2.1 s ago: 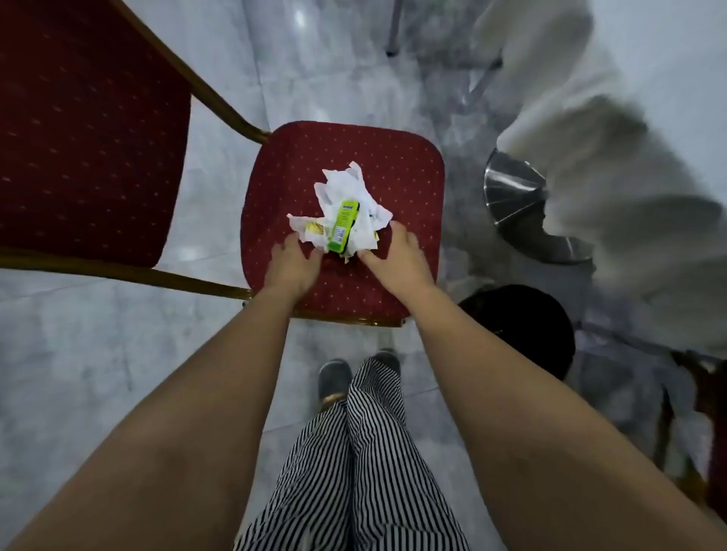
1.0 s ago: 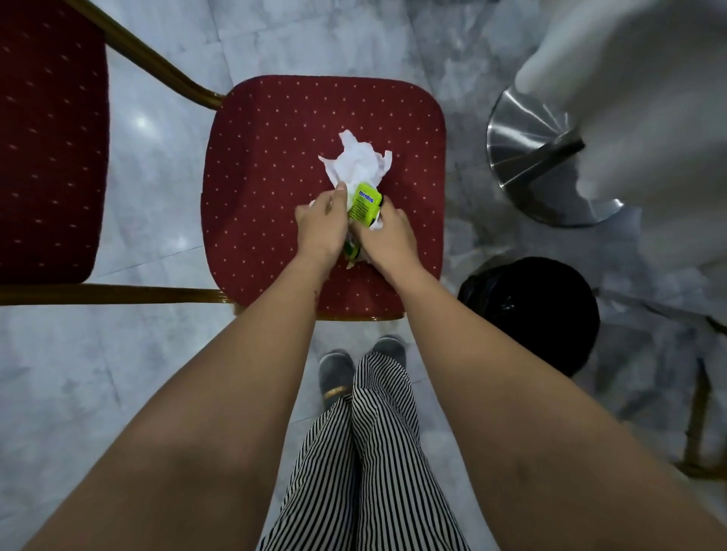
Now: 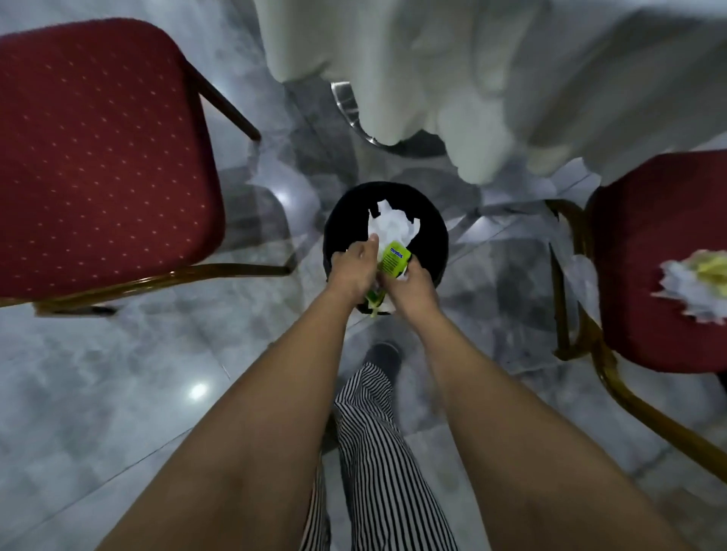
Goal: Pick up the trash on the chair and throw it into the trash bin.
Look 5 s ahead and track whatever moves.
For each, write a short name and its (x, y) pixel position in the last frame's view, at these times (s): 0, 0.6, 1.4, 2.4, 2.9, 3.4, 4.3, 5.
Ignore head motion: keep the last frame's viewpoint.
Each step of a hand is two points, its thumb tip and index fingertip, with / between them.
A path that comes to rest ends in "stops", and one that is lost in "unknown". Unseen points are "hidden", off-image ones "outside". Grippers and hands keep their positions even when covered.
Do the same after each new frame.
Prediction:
white tissue with yellow wrapper: (697, 284) (697, 284) (697, 284) (694, 271) (689, 272) (590, 263) (400, 244) (403, 292)
left hand: (375, 232)/(373, 245) (375, 230)/(368, 240) (554, 281)/(525, 261) outside/(692, 251) outside/(716, 269) (604, 232)/(593, 255) (395, 221)/(387, 230) (381, 262)/(354, 241)
right hand: (374, 271)/(388, 264) (405, 259)/(416, 245) (615, 311)/(631, 293) outside (716, 269)/(718, 258) (596, 258)/(604, 245) (410, 250)/(427, 234) (429, 285)/(450, 240)

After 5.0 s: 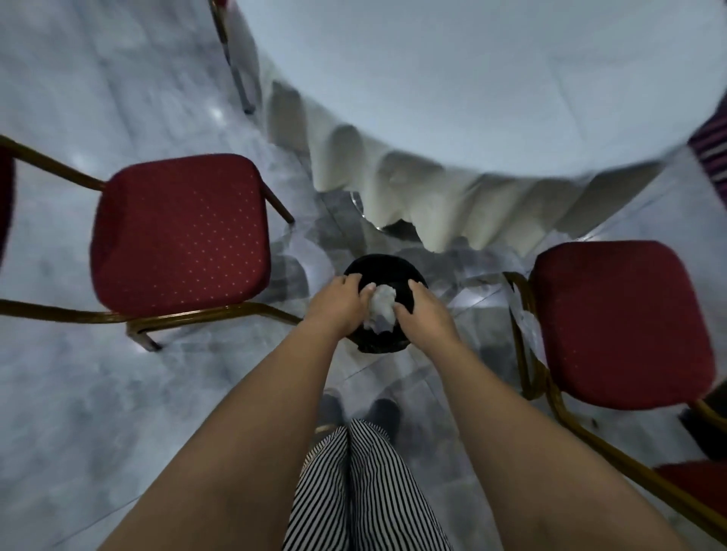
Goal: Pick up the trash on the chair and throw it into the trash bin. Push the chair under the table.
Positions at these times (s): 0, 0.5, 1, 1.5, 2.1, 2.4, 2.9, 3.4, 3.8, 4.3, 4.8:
red chair with gold frame: (165, 239) (165, 239) (165, 239) (165, 239) (165, 239) (165, 239) (165, 239) (165, 239) (165, 239) (140, 220) (108, 219)
left hand: (366, 283)/(353, 276) (148, 326)/(148, 288) outside outside outside outside outside outside outside outside outside
right hand: (395, 301)/(410, 279) (224, 328)/(267, 283) outside outside outside outside outside outside outside outside outside

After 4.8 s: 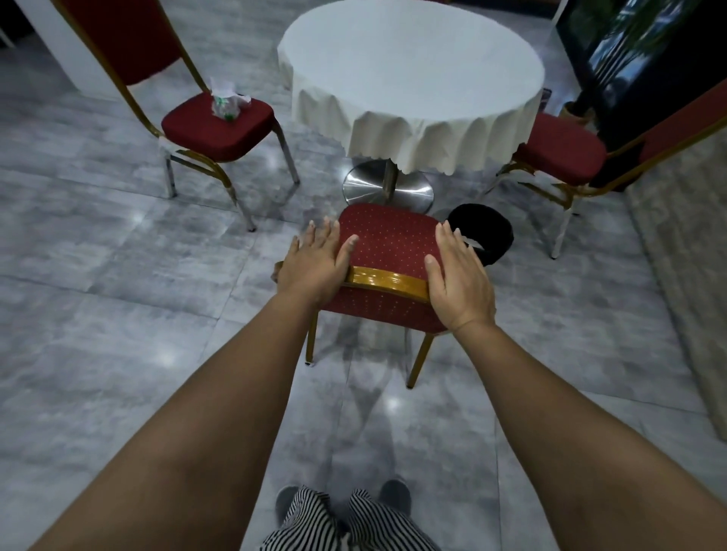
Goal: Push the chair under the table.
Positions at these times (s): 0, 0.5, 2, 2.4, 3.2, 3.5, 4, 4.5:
red chair with gold frame: (379, 276) (387, 265) (392, 207) (393, 199) (391, 195) (544, 153) stops
left hand: (351, 240)/(335, 220) (369, 218)/(351, 200) (370, 105)/(360, 100) (373, 96)/(364, 92) (389, 100)/(379, 102) (452, 120)/(445, 107) (555, 176)/(545, 166) (657, 177)/(643, 168)
right hand: (431, 254)/(442, 224) (452, 231)/(458, 205) (436, 115)/(443, 109) (437, 104)/(443, 98) (447, 120)/(461, 120) (486, 151)/(501, 149) (607, 199)/(626, 199) (713, 202)/outside

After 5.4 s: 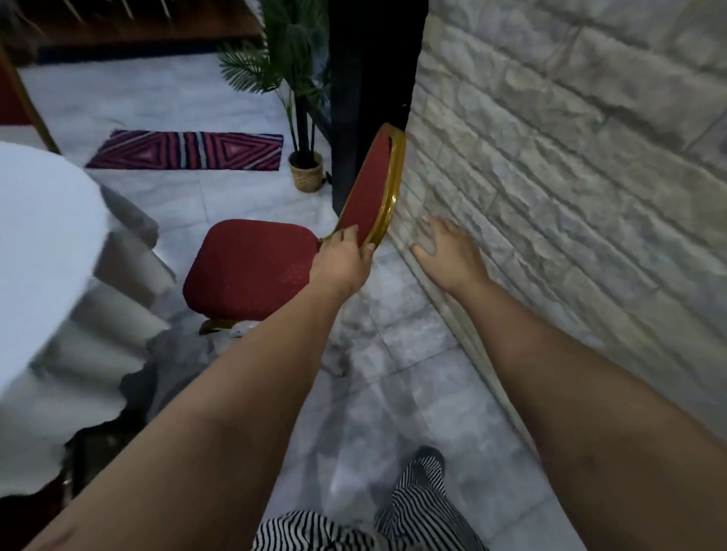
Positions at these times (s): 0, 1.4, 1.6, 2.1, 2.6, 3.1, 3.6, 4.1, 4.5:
red chair with gold frame: (290, 264) (291, 266) (287, 266) (267, 280) (251, 281) (233, 276) (208, 277) (193, 277) (194, 275)
left hand: (372, 242)/(356, 227) (392, 156)/(364, 161) (390, 157)/(365, 166) (372, 151)/(346, 165) (344, 148)/(314, 152) (304, 155)/(276, 159) (263, 159)/(235, 162) (237, 162)/(209, 165) (236, 160)/(207, 169)
right hand: (413, 240)/(425, 215) (381, 135)/(369, 135) (380, 135)/(366, 135) (353, 131)/(336, 131) (330, 124)/(312, 124) (300, 123)/(279, 123) (260, 125)/(239, 122) (234, 127)/(214, 122) (233, 126)/(215, 121)

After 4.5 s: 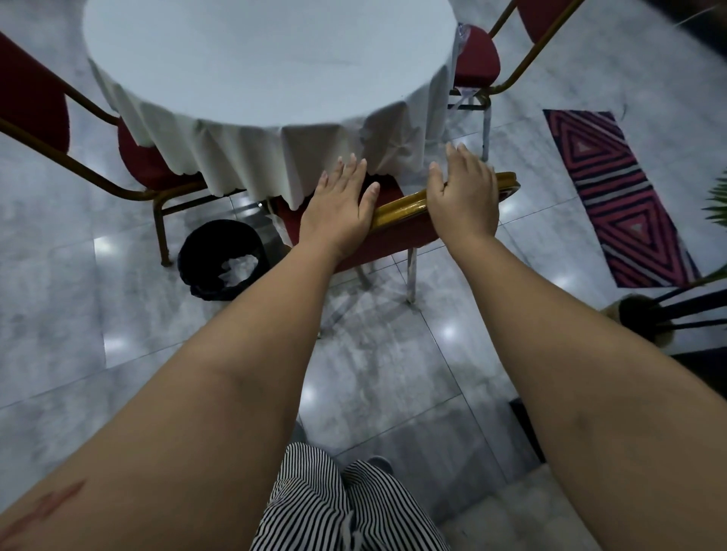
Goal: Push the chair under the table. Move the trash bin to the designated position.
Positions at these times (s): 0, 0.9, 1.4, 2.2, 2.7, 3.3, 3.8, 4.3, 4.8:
red chair with gold frame: (389, 222) (365, 239) stops
black trash bin: (223, 260) (223, 260) (223, 260) (221, 257) (217, 263) (174, 269) (228, 347) (363, 399) (496, 345)
left hand: (371, 185)/(359, 160) (122, 253)/(115, 240) (134, 231)/(123, 221) (190, 246)/(176, 246) (186, 242)/(177, 251) (142, 214)/(138, 230) (210, 273)/(210, 277) (359, 325)/(346, 321) (496, 269)/(465, 273)
right hand: (436, 164)/(453, 145) (198, 247)/(215, 234) (196, 238)/(213, 225) (241, 261)/(262, 258) (242, 257)/(258, 264) (207, 281)/(245, 291) (250, 388)/(292, 401) (410, 447)/(440, 458) (559, 386)/(554, 393)

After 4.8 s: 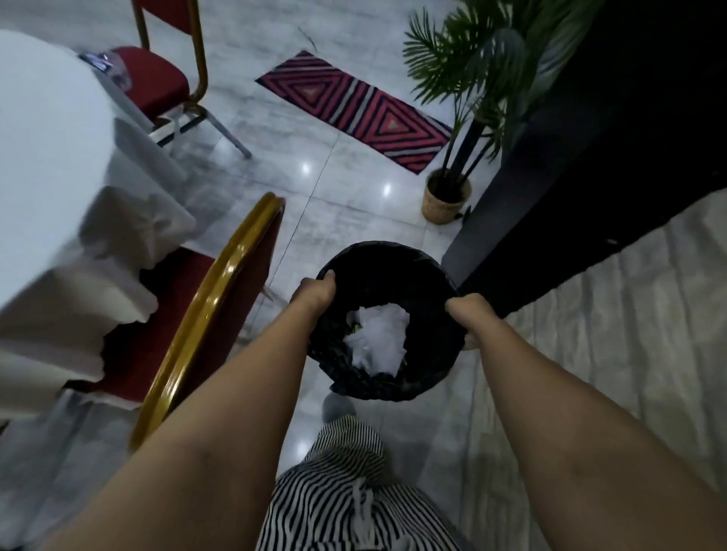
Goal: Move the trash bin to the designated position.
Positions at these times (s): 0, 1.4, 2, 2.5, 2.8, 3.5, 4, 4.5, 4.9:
black trash bin: (385, 320) (293, 66) outside outside outside outside outside outside outside
left hand: (331, 269)/(314, 288) (235, 4)/(252, 32) outside outside outside outside outside outside outside
right hand: (446, 311)/(447, 314) (322, 44)/(330, 60) outside outside outside outside outside outside outside

